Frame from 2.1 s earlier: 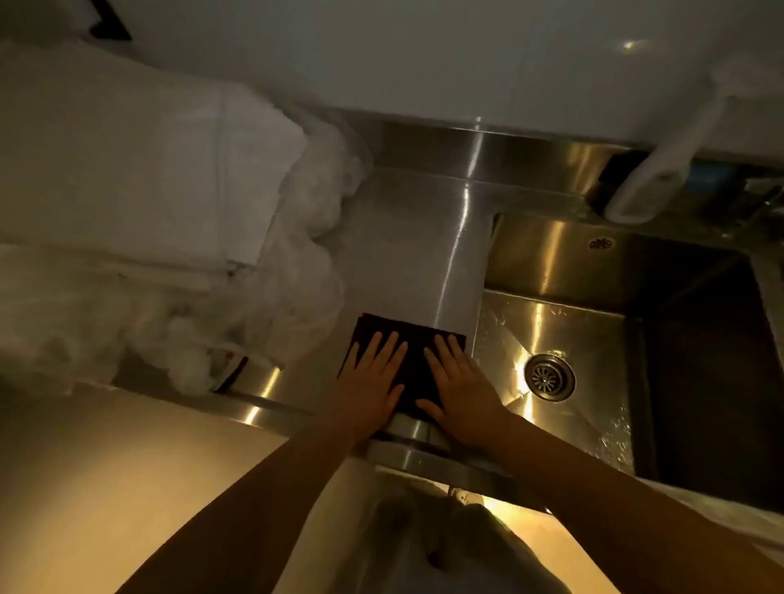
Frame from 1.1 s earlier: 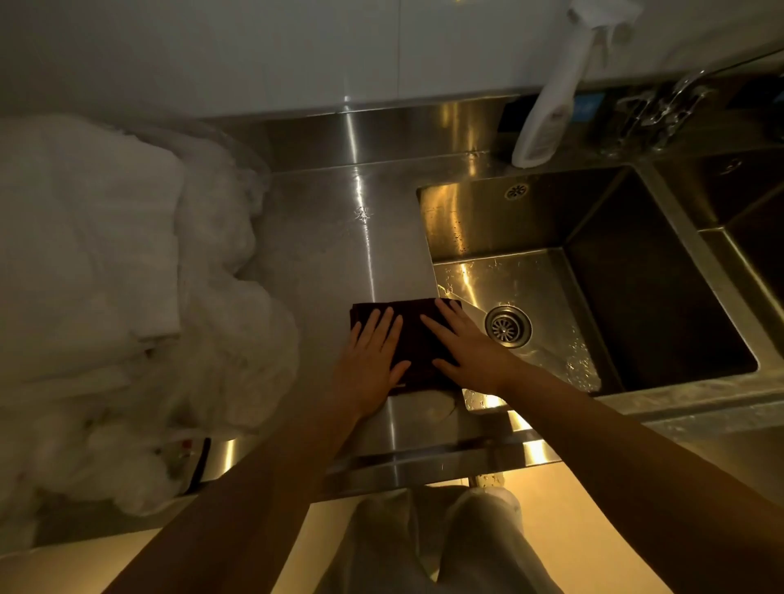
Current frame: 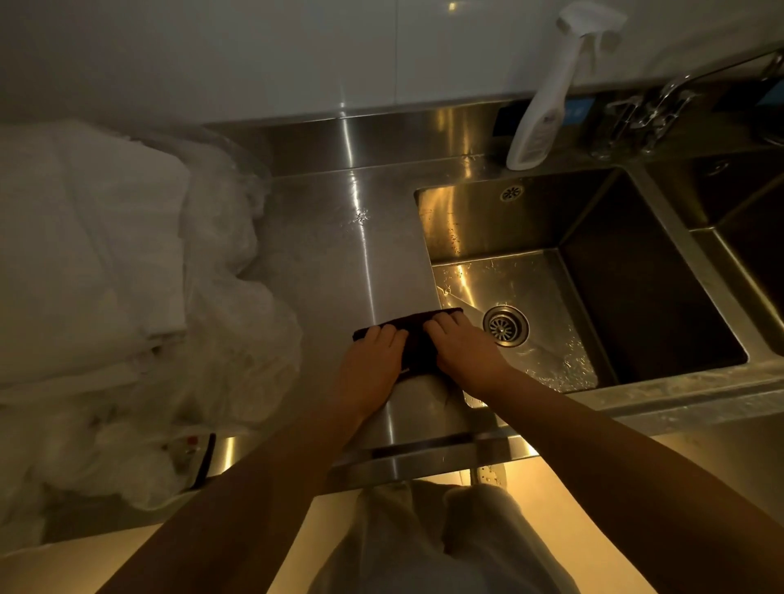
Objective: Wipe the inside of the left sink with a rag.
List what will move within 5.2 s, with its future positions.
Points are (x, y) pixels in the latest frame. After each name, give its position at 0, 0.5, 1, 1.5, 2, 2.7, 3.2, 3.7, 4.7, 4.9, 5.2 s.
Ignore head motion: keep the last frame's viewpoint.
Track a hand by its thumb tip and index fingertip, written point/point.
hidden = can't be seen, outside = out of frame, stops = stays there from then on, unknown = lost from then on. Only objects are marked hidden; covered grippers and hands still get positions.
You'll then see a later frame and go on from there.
dark brown folded rag: (414, 343) (478, 310) (536, 302) (494, 313) (464, 309) (459, 311) (458, 310) (450, 297) (456, 327) (455, 312) (456, 280)
left hand: (404, 357)/(405, 328) (458, 341)/(466, 307) (514, 326)/(519, 292) (479, 326)/(479, 305) (454, 317)/(448, 297) (463, 333)/(445, 316) (462, 318)/(451, 296) (465, 299)/(447, 282) (468, 331)/(453, 310) (469, 316)/(454, 296) (473, 281)/(457, 266)
right hand: (435, 345)/(425, 321) (510, 335)/(497, 306) (559, 310)/(541, 289) (512, 316)/(499, 302) (480, 317)/(470, 298) (459, 319)/(444, 302) (513, 301)/(517, 277) (525, 308)/(532, 285) stops

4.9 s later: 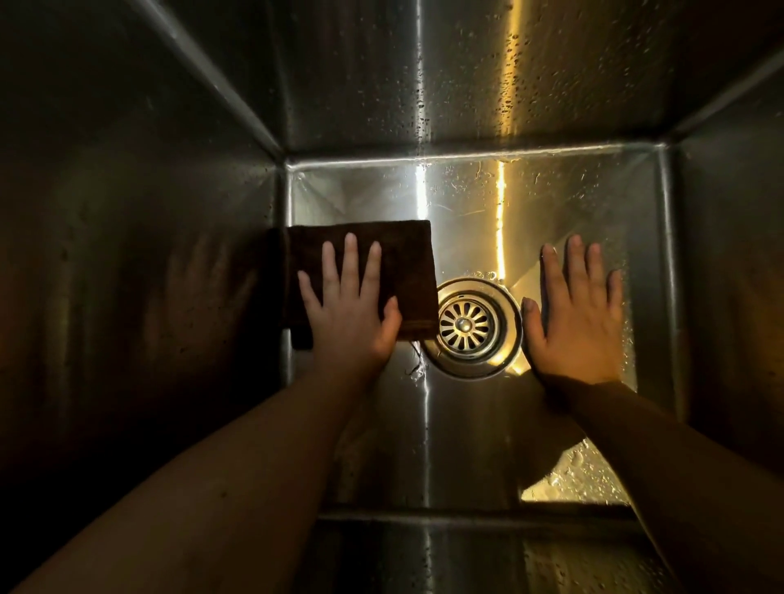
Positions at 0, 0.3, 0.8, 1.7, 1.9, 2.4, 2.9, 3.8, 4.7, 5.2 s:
dark brown folded rag: (361, 283) (383, 205) (443, 243) (461, 250) (512, 276) (522, 201) (559, 286) (587, 323) (592, 365) (583, 375)
left hand: (390, 298)/(369, 243) (419, 213)/(393, 168) (475, 255)/(454, 210) (357, 268)/(335, 229) (361, 271)/(335, 230) stops
right hand: (529, 296)/(555, 244) (528, 296)/(554, 243) (536, 293)/(562, 242) (413, 247)/(433, 193) (467, 277)/(497, 236) (497, 182)/(512, 148) (518, 281)/(547, 230) (541, 316)/(572, 267) (539, 360)/(576, 306) (541, 377)/(498, 338)

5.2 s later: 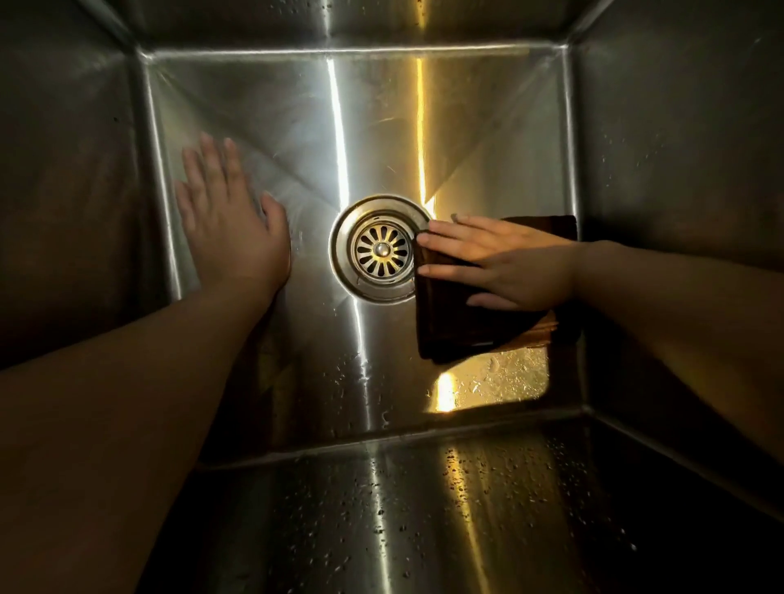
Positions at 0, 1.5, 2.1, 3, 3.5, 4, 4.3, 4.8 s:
dark brown folded rag: (497, 287) (499, 350) (498, 373) (438, 379) (435, 378) (422, 379) (354, 389) (408, 379)
left hand: (262, 195)/(219, 140) (262, 196)/(227, 140) (261, 197)/(226, 140) (312, 222)/(303, 162) (456, 408)/(490, 363) (442, 409)/(477, 365) (375, 415)/(417, 371) (430, 407)/(466, 363)
right hand: (460, 293)/(417, 258) (469, 361)/(424, 320) (469, 385)/(424, 351) (451, 227)/(473, 162) (447, 230)/(469, 168) stops

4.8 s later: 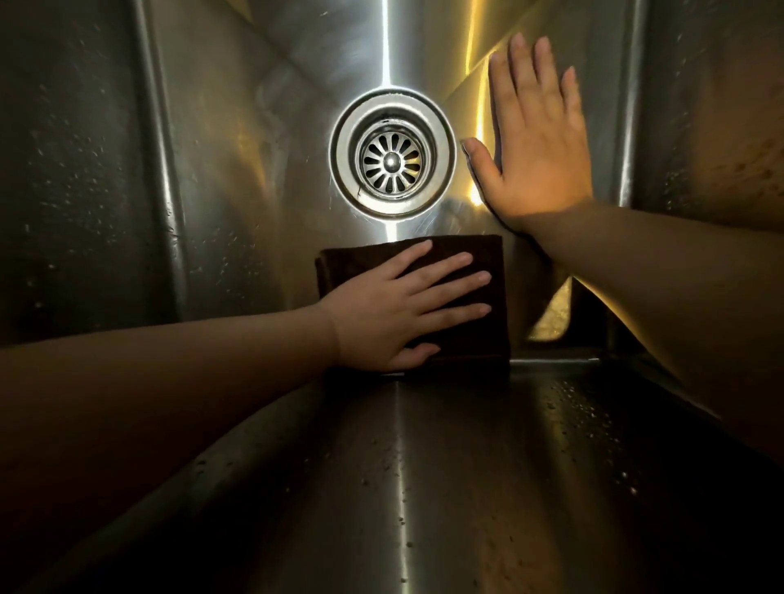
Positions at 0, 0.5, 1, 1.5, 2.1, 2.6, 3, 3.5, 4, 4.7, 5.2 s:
dark brown folded rag: (414, 307) (352, 311) (344, 313) (282, 316) (274, 309) (261, 227) (260, 229) (230, 91) outside (233, 144) outside
left hand: (434, 338)/(480, 293) (370, 349)/(413, 299) (364, 344)/(410, 306) (305, 349)/(341, 308) (292, 340)/(337, 298) (297, 259)/(317, 199) (323, 224)/(249, 169) (293, 87)/(221, 24) outside (301, 149)/(231, 78) outside

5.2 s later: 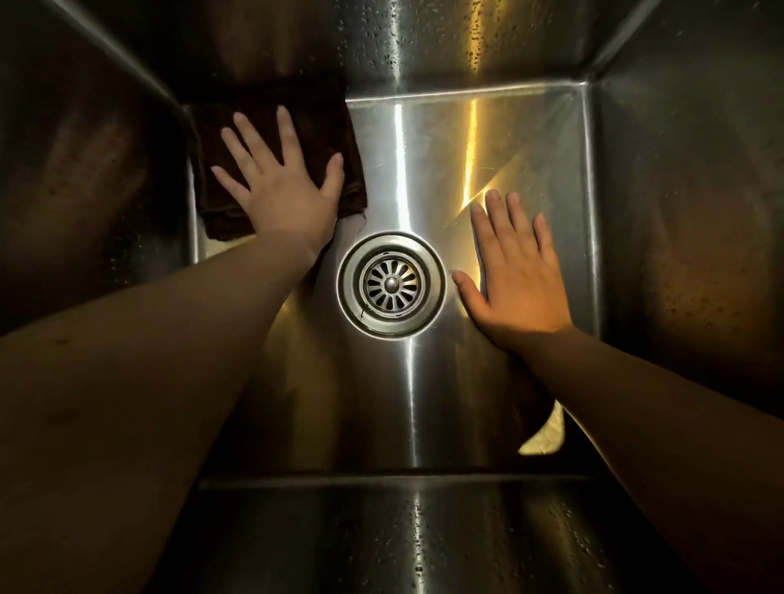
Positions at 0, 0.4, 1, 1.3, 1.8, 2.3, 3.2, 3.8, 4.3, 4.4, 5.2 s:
dark brown folded rag: (276, 159) (392, 192) (404, 156) (458, 186) (512, 136) (520, 255) (515, 321) (515, 409) (473, 421) (444, 425) (411, 428)
left hand: (334, 160)/(279, 113) (442, 189)/(406, 142) (292, 232)/(276, 180) (293, 233)/(277, 180) (291, 234)/(276, 180) (290, 232)/(277, 181) (293, 235)/(284, 183) (324, 306)/(342, 257) (322, 306)/(345, 257) (323, 304)/(345, 258) (434, 464)/(480, 424)
right hand: (459, 267)/(482, 203) (463, 263)/(484, 203) (348, 183)/(346, 126) (399, 212)/(405, 157) (463, 152)/(479, 98) (472, 277)/(472, 222) (482, 342)/(458, 282) (478, 429)/(444, 373) (433, 441)/(395, 391) (407, 448)/(367, 399) (465, 287)/(485, 228)

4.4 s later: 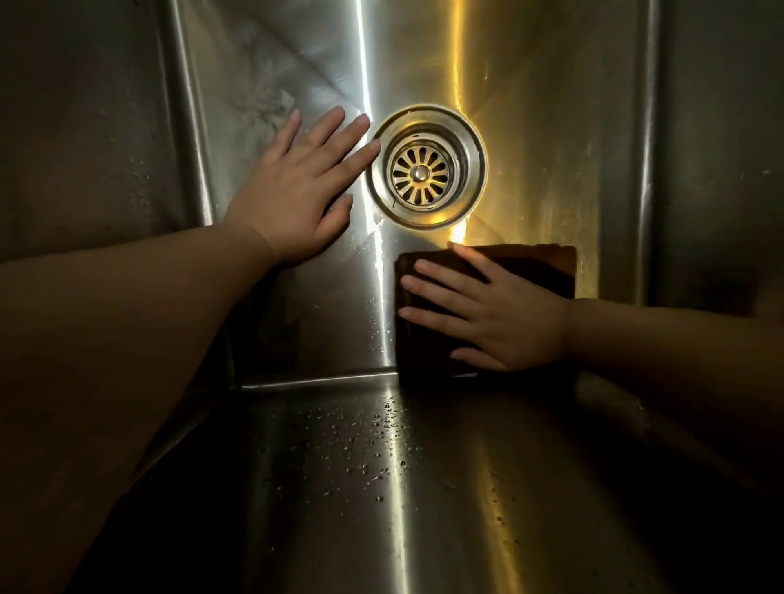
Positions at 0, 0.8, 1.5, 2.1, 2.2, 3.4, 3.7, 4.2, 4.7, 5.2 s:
dark brown folded rag: (485, 315) (449, 322) (324, 326) (281, 177) (276, 141) (434, 39) (428, 39) (516, 62) (540, 88) (556, 141)
left hand: (349, 193)/(372, 138) (475, 353)/(521, 312) (359, 344)/(376, 302) (318, 189)/(311, 116) (310, 142)/(290, 68) (400, 50)/outside (315, 127)/(282, 58) stops
right hand: (445, 342)/(403, 295) (506, 170)/(531, 101) (506, 169)/(531, 100) (507, 167)/(530, 101) (506, 168)/(530, 101) (495, 138)/(534, 70) (369, 125)/(343, 13) (432, 119)/(455, 0) (451, 113)/(496, 11) (508, 203)/(491, 142)

